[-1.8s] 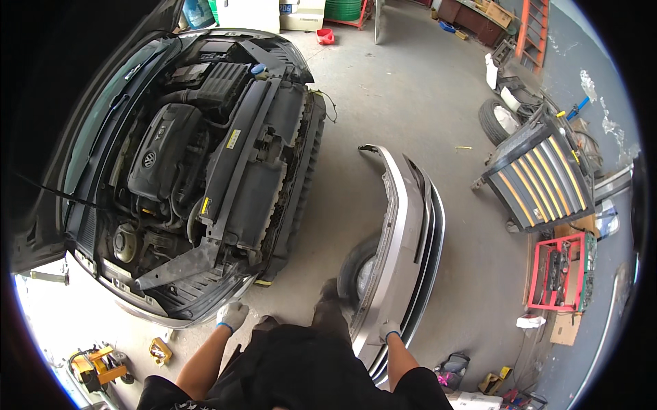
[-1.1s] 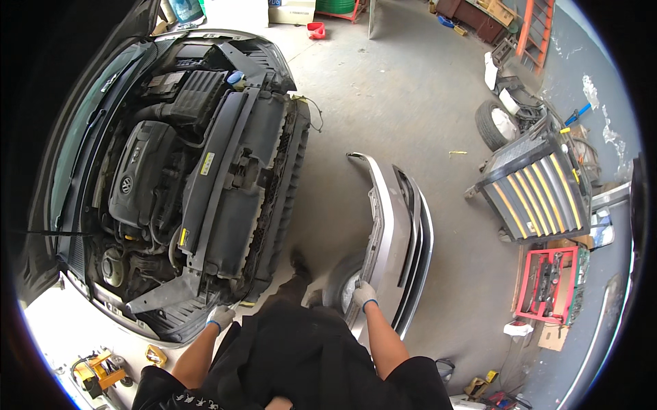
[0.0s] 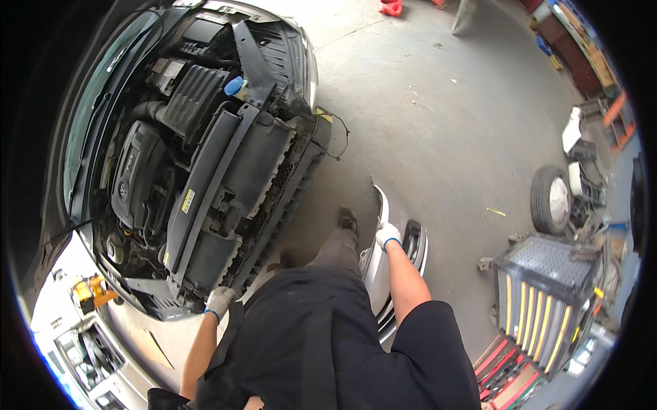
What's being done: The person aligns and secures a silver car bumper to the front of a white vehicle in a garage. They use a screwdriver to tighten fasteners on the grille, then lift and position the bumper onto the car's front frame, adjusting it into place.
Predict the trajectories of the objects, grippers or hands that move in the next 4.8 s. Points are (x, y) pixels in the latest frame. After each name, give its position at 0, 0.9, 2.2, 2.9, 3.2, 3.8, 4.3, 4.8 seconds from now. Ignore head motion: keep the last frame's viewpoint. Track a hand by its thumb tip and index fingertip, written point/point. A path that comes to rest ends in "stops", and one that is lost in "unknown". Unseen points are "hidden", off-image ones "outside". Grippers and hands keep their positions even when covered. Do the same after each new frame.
small blue-handled screwdriver: hidden (338, 202) (264, 269) (244, 247) (235, 249) (233, 250) (223, 275) (224, 269)
left hand: (231, 292)/(233, 296) (276, 317)/(280, 318) (235, 330)/(232, 320) (237, 300)/(229, 292) (233, 290)/(222, 279) (230, 284)/(220, 273) (237, 276)/(225, 268) (237, 271)/(229, 270)
right hand: (381, 233)/(378, 229) (340, 207)/(342, 206) (266, 277)/(267, 271) (244, 249)/(245, 246) (238, 252)/(239, 249) (238, 253)/(237, 249) (228, 272)/(228, 267) (229, 268)/(230, 264)

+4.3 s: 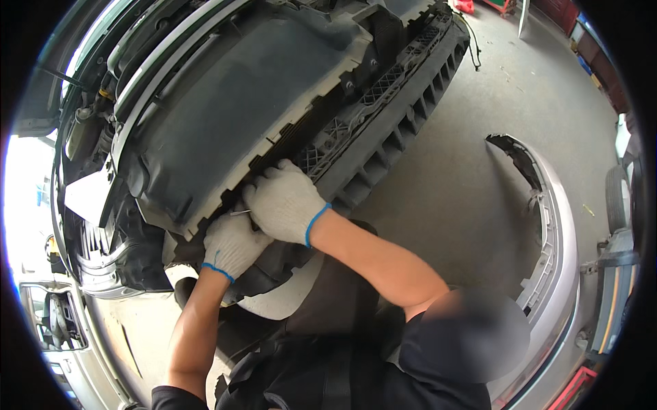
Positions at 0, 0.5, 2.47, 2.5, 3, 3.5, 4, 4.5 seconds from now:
small blue-handled screwdriver: (242, 212) (249, 200) (265, 202) (265, 203) (263, 188) (277, 176) hidden hidden
left hand: (274, 231)/(249, 210) (279, 218)/(258, 218) (291, 218)/(274, 218) (291, 221)/(273, 220) (278, 247)/(243, 203) (243, 301)/(225, 270) (236, 299)/(223, 272) (259, 250)/(243, 212)
right hand: (257, 205)/(260, 197) (262, 199)/(268, 193) (272, 201)/(278, 199) (272, 202)/(277, 200) (268, 190)/(272, 185) (277, 182)/(288, 184) (282, 183)/(291, 179) (285, 178)/(294, 180)

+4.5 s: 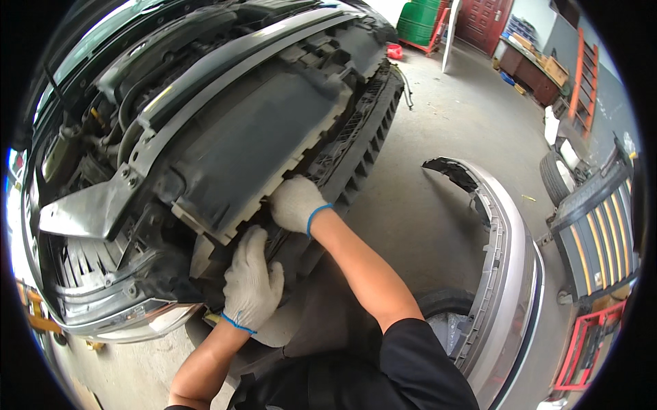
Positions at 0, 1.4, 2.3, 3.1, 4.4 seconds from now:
left hand: (271, 266)/(259, 229) (279, 234)/(272, 221) (290, 225)/(282, 213) (296, 218)/(286, 208) (291, 311)/(274, 277)
right hand: (279, 208)/(284, 210) (289, 200)/(289, 194) (296, 195)/(293, 189) (297, 189)/(293, 181) (294, 205)/(300, 202)

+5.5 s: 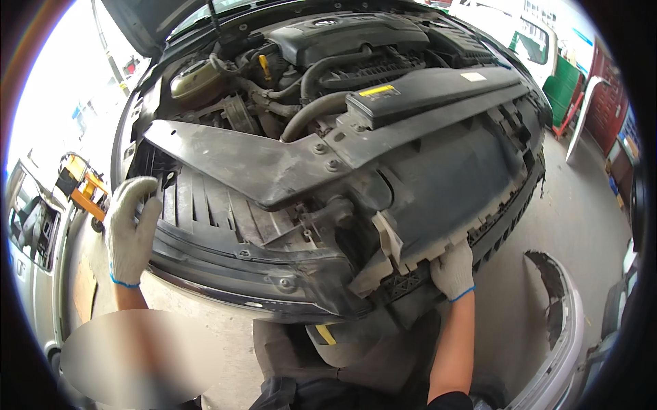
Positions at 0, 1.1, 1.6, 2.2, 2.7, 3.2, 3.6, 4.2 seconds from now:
small blue-handled screwdriver: hidden hidden (371, 288) (391, 354) outside outside outside (124, 293)
left hand: (153, 202)/(152, 186) (240, 142)/(233, 151) (239, 154)/(234, 161) (246, 136)/(247, 140) (121, 253)/(125, 259) (89, 271)/(96, 277) (89, 275)/(95, 280) (79, 307)/(81, 313)
right hand: (434, 255)/(437, 248) (363, 285)/(368, 276) (344, 280)/(346, 293) (376, 343)/(369, 353) outside outside outside (125, 284)/(126, 285)

